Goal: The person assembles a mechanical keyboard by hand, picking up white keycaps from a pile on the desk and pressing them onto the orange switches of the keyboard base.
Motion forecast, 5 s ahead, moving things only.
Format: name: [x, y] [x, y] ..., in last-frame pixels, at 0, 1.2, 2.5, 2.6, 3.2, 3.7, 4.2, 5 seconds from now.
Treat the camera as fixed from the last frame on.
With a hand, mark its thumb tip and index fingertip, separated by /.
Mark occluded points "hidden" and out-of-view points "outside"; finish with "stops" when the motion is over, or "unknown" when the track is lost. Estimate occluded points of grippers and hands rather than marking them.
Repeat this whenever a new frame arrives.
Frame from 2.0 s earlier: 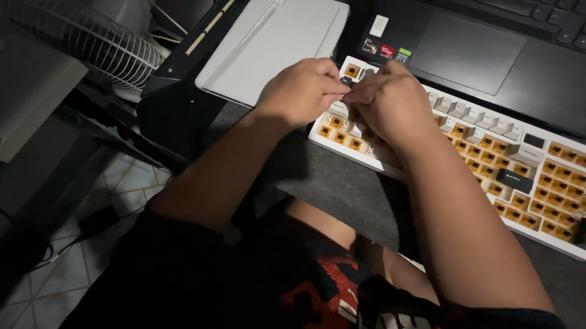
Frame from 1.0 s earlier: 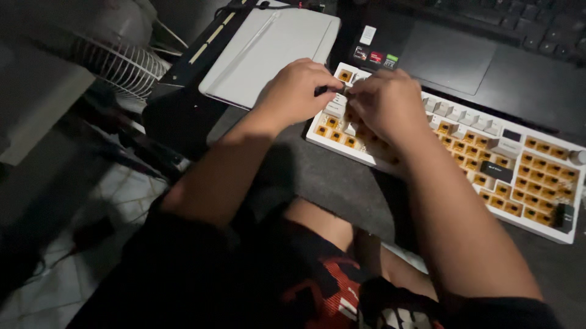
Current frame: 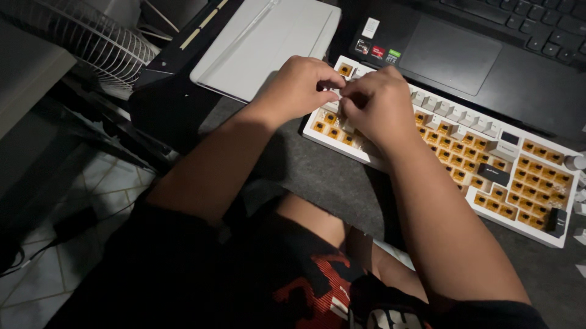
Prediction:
left hand: [337, 97]/[342, 83] [329, 90]/[334, 95] [336, 84]/[336, 84] [345, 81]/[343, 76] [348, 95]/[345, 76] [342, 73]/[338, 70] [467, 124]/[467, 122] [507, 149]/[512, 148]
right hand: [347, 102]/[347, 94] [340, 99]/[343, 91] [513, 186]/[518, 186] [511, 182]/[513, 185] [518, 191]/[524, 186] [499, 193]/[498, 189] [511, 230]/[519, 217] outside

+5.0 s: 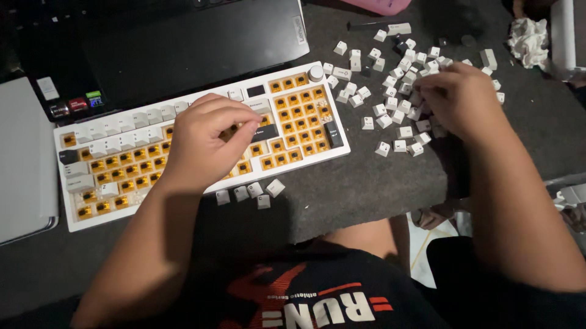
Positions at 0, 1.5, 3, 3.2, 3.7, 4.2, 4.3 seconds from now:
small white keycap: hidden [327, 113] [328, 182] [333, 180] stops
left hand: [253, 123]/[256, 120] [254, 141]/[261, 130] [282, 165]/[282, 160] [279, 162]/[279, 158] [262, 142]/[264, 136] [262, 144]/[264, 135] [259, 145]/[261, 136]
right hand: [425, 90]/[424, 83] [341, 120]/[334, 105] [334, 180]/[335, 172] [361, 146]/[363, 133] [373, 132]/[372, 113] [309, 204]/[297, 198] [304, 206]/[296, 199]

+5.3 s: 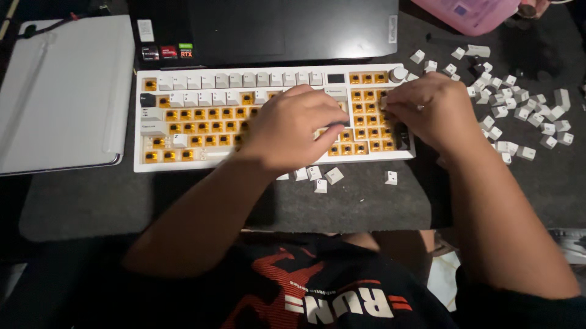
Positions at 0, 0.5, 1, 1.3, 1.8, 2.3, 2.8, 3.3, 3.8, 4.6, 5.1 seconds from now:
small white keycap: [505, 158] [505, 158] [505, 158] [505, 158] [505, 158] [505, 158] [428, 139] [339, 116] [238, 91] [212, 101] [224, 105]
left hand: [341, 128]/[344, 120] [342, 129]/[346, 121] [340, 127]/[344, 118] [340, 125]/[345, 117] [341, 125]/[345, 119] [336, 122]/[340, 104] [355, 131]/[358, 106] [343, 159]/[350, 144] [200, 75]/[203, 58] [258, 106]/[259, 67] [259, 111]/[265, 95]
right hand: [392, 107]/[389, 99] [386, 108]/[385, 100] [376, 125]/[386, 99] [372, 134]/[387, 104] [366, 136]/[389, 104] [361, 140]/[393, 102] [478, 177]/[479, 169] [486, 192]/[491, 187] [276, 92]/[278, 66] [262, 118]/[282, 66] [259, 116]/[264, 85]

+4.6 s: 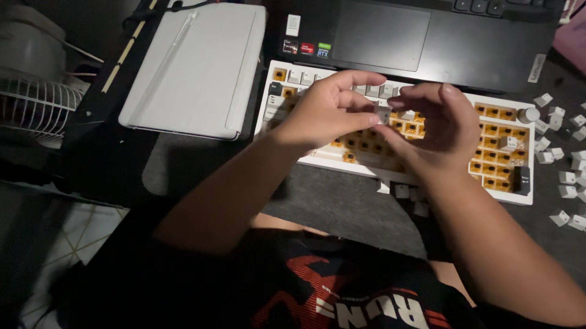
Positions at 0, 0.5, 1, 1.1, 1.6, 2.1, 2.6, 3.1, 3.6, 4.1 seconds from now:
small white keycap: [383, 115] [379, 118] [383, 123] [383, 117] [386, 115] [390, 116] [414, 109] [430, 104] [438, 102] [396, 110]
left hand: [374, 119]/[383, 82] [369, 123]/[377, 109] [379, 120]/[385, 105] [378, 117]/[381, 109] [375, 106]/[377, 101] [368, 100]/[379, 97] [336, 75]/[337, 47] [332, 68]/[333, 43] [331, 70]/[334, 43] [336, 73]/[340, 47]
right hand: [376, 132]/[443, 91] [376, 131]/[398, 103] [383, 132]/[394, 94] [385, 130]/[406, 78] [388, 127]/[408, 93] [393, 128]/[415, 93] [411, 118]/[441, 88] [431, 108]/[442, 98] [439, 109]/[447, 99] [398, 117]/[403, 103]

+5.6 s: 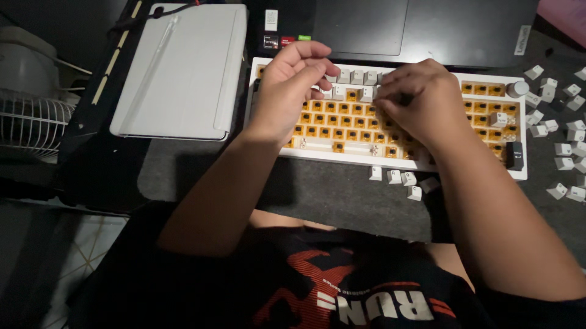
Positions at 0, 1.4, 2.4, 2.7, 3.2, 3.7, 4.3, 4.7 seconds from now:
left hand: [323, 65]/[329, 53] [308, 54]/[312, 45] [330, 102]/[329, 89] [323, 102]/[321, 97] [315, 103]/[312, 102] [309, 103]/[305, 102] [306, 107]/[301, 98] [310, 108]/[306, 102]
right hand: [382, 101]/[382, 91] [366, 108]/[382, 91] [360, 116]/[385, 93] [362, 118]/[389, 92] [358, 127]/[382, 97] [357, 126]/[379, 95] [353, 134]/[381, 97] [352, 134]/[378, 91]

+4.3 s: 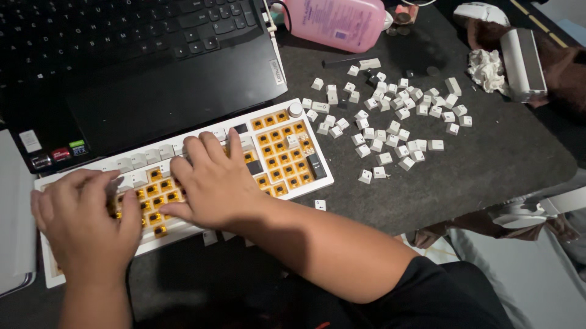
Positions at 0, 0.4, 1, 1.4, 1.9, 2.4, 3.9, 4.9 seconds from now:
left hand: [125, 198]/[115, 191] [131, 196]/[126, 190] [127, 199]/[119, 194] [129, 195]/[122, 195] [128, 195]/[122, 191] [136, 196]/[107, 175] [139, 195]/[104, 181] [165, 188]/[142, 176]
right hand: [167, 213]/[183, 165] [162, 216]/[173, 163] [162, 212]/[172, 164] [165, 214]/[178, 168] [168, 212]/[179, 166] [162, 203]/[169, 152] [169, 209]/[183, 160] [341, 111]/[333, 79]

